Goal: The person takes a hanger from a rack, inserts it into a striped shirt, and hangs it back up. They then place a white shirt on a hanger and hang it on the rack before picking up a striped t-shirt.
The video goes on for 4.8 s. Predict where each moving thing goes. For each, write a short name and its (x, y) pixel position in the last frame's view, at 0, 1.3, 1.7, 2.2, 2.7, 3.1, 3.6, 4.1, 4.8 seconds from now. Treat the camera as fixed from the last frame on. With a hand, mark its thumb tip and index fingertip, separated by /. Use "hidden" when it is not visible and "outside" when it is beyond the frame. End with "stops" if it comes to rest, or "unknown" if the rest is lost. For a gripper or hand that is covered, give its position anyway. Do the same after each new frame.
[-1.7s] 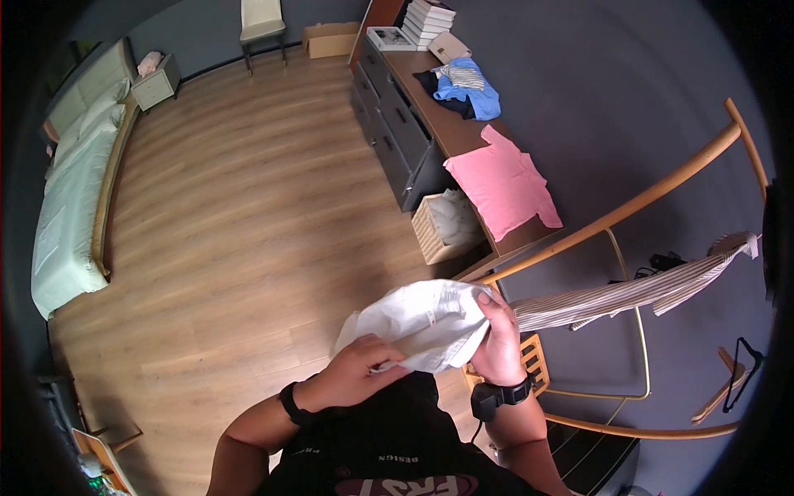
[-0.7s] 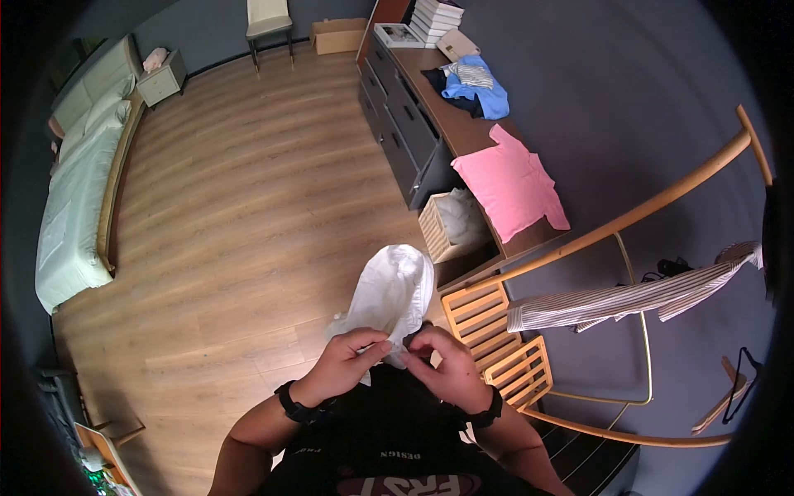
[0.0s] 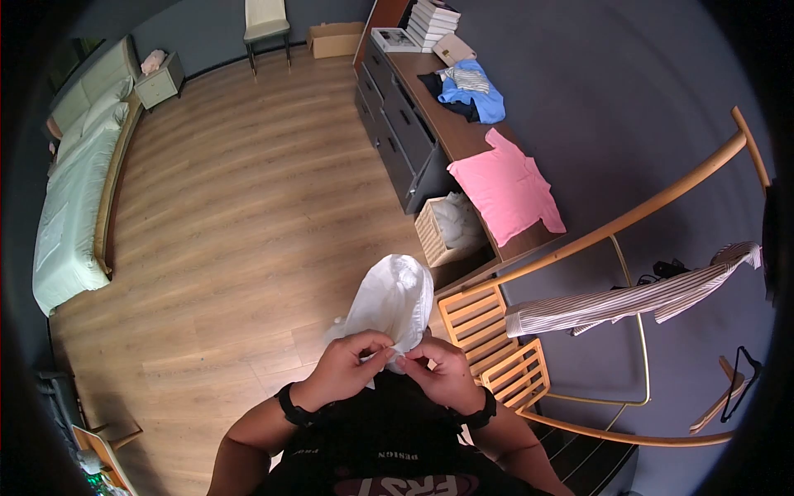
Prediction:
white shirt: (392, 301) (382, 299) (373, 301) (375, 293) (360, 292) (359, 293) (369, 293) (365, 294) (357, 296)
right hand: (400, 363)/(405, 357) (409, 361)/(416, 358) (409, 361)/(414, 355) (407, 353)/(408, 346) (398, 352)/(404, 345) (405, 346)/(408, 342) stops

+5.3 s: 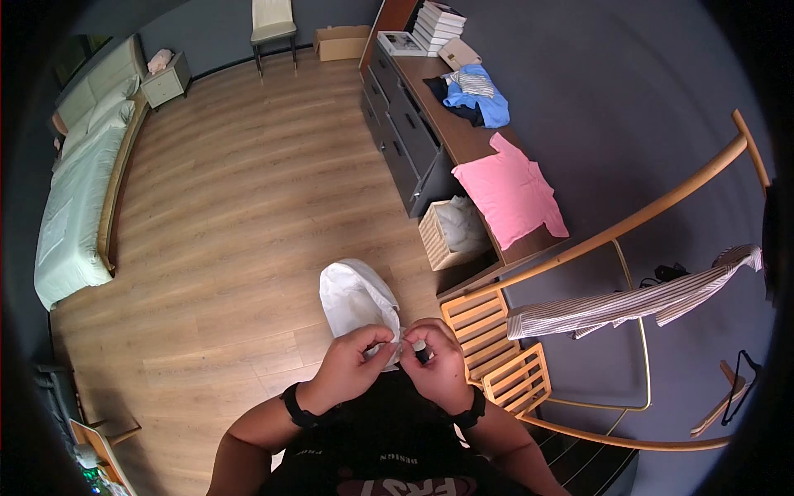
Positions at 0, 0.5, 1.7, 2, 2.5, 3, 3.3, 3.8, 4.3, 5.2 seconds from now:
white shirt: (359, 298) (348, 307) (370, 294) (370, 302) (370, 300) (375, 308) (426, 324) (494, 368) (549, 401) (504, 409)
left hand: (393, 348)/(391, 339) (391, 350)/(397, 341) (398, 351)/(396, 341) (393, 348)/(395, 342) (393, 349)/(396, 345) (405, 357)/(409, 353) (397, 354)/(401, 351) (430, 360)/(425, 351) (490, 385)/(492, 367) (483, 412)/(479, 386)
right hand: (405, 346)/(411, 340) (405, 347)/(406, 341) (415, 340)/(408, 333) (414, 344)/(410, 341) (412, 351)/(404, 348) (425, 353)/(412, 350) (484, 355)/(474, 344) (562, 416)/(558, 400) (579, 441)/(576, 434) unknown

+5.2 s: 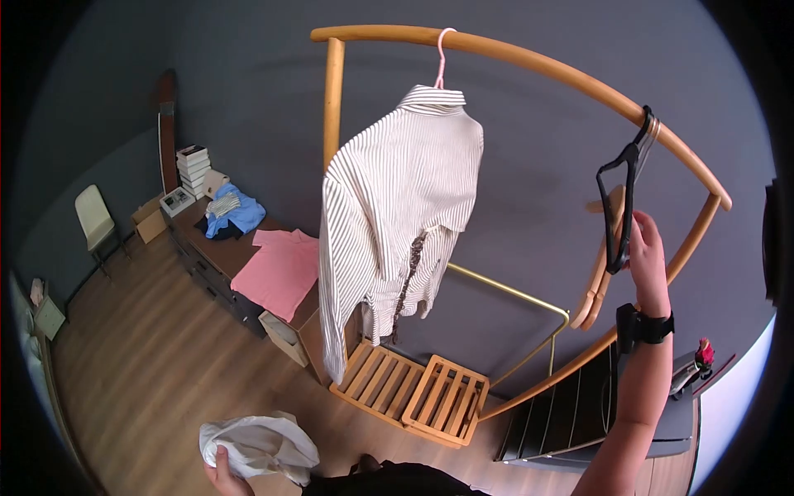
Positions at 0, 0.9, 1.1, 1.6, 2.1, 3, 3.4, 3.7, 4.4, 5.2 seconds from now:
white shirt: (263, 446) (273, 451) (269, 449) (248, 437) (260, 433) (265, 424) (296, 431) (289, 428) (291, 436) (318, 433)
black hanger: (622, 192) (618, 187) (607, 167) (589, 211) (318, 351) (329, 410) (340, 396) (347, 384) (355, 391) (321, 405)
left hand: (221, 449)/(216, 432) (232, 452)/(228, 436) (228, 451)/(224, 436) (214, 431)/(219, 424) (229, 405)/(239, 405) (207, 399)/(202, 398) (281, 443)/(256, 425) (253, 440)/(217, 437) (196, 415)/(195, 400) (254, 452)/(245, 451)
right hand: (629, 214)/(626, 216) (622, 203)/(635, 176) (634, 202)/(641, 165) (567, 368)/(590, 318) (373, 412)/(355, 407) (348, 416)/(351, 414) (335, 405)/(335, 402) (346, 389)/(342, 385) (354, 399)/(350, 393) (374, 365)/(375, 353)

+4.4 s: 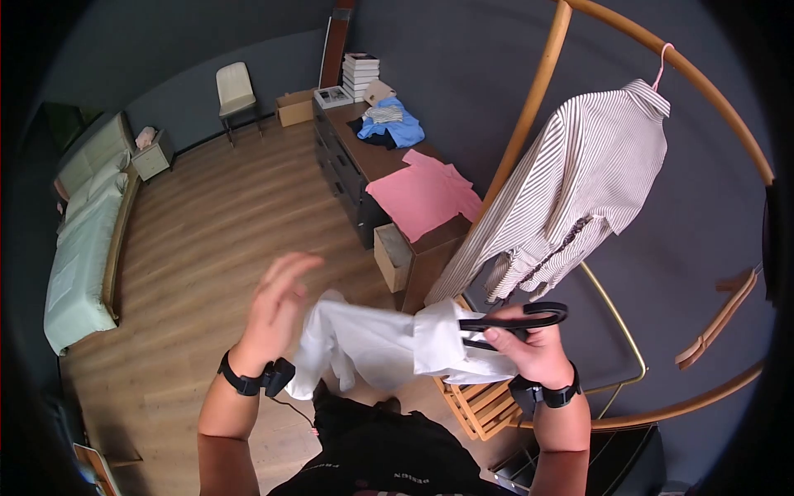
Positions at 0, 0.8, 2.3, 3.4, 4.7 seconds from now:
white shirt: (397, 343) (417, 354) (412, 348) (401, 331) (400, 348)
black hanger: (490, 326) (438, 327) (407, 295) (422, 276) (417, 298)
left hand: (302, 279)/(311, 263) (338, 344)/(327, 339) (316, 320)/(316, 301) (351, 336)/(352, 318) (378, 308)/(369, 300)
right hand: (486, 333)/(485, 326) (505, 313)/(507, 303) (504, 325)/(509, 319) (493, 321)/(503, 319) (481, 306)/(478, 300)

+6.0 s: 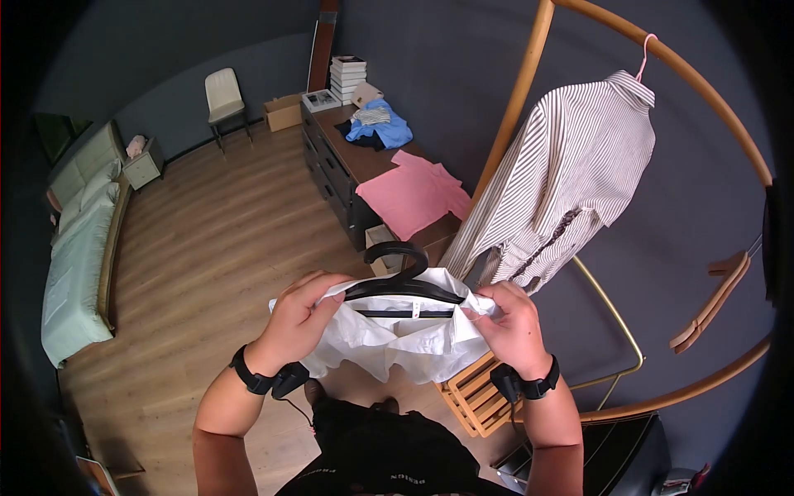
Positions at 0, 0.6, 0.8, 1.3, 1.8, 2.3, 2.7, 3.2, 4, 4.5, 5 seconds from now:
white shirt: (395, 341) (386, 346) (391, 351) (390, 339) (407, 335) (410, 333) (390, 330) (383, 313) (397, 302) (388, 303) (379, 302)
black hanger: (399, 290) (394, 291) (405, 300) (420, 291) (432, 295) (427, 285) (403, 266) (421, 248) (447, 241) (441, 240) (441, 238)
left hand: (343, 297)/(351, 283) (327, 295)/(328, 286) (339, 299)/(340, 289) (342, 323)/(343, 294) (370, 306)/(371, 289) (376, 302)/(375, 285) (355, 279)/(353, 253) (361, 335)/(350, 322) (376, 314)/(367, 305) (401, 336)/(400, 329) (388, 346)/(390, 333)
right hand: (471, 311)/(478, 295) (460, 318)/(468, 295) (445, 321)/(451, 289) (447, 301)/(451, 284) (465, 305)/(468, 291) (467, 315)/(482, 266) (475, 311)/(472, 291) (480, 309)/(480, 292) (492, 320)/(492, 308) (481, 318)/(480, 307) (477, 321)/(477, 308)

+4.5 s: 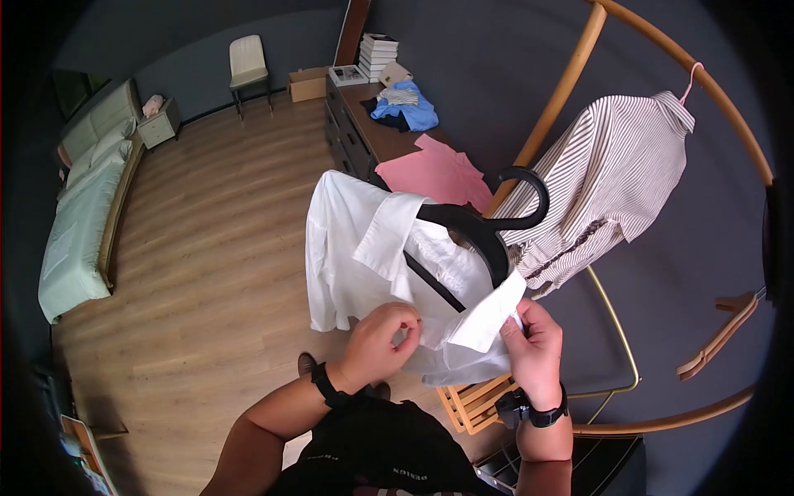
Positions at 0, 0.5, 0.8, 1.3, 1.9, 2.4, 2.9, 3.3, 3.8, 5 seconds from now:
white shirt: (407, 290) (398, 288) (395, 292) (395, 290) (400, 298) (401, 301) (398, 284) (401, 274) (419, 293) (411, 318)
black hanger: (471, 231) (471, 229) (465, 234) (462, 232) (463, 241) (459, 244) (466, 240) (484, 230) (485, 246) (453, 272)
left hand: (416, 327)/(416, 319) (401, 335)/(405, 322) (379, 327)/(379, 310) (377, 310)/(373, 291) (389, 309)/(388, 297) (392, 292)/(391, 275) (394, 292)/(390, 268) (397, 303)/(393, 287) (412, 346)/(416, 321) (386, 344)/(393, 336)
right hand: (502, 318)/(502, 306) (499, 320)/(500, 307) (491, 327)/(493, 317) (485, 330)/(486, 319) (489, 338)/(492, 325) (479, 343)/(483, 329) (483, 339)/(485, 323) (496, 327)/(496, 316) (504, 330)/(503, 319) (480, 341)/(480, 335)

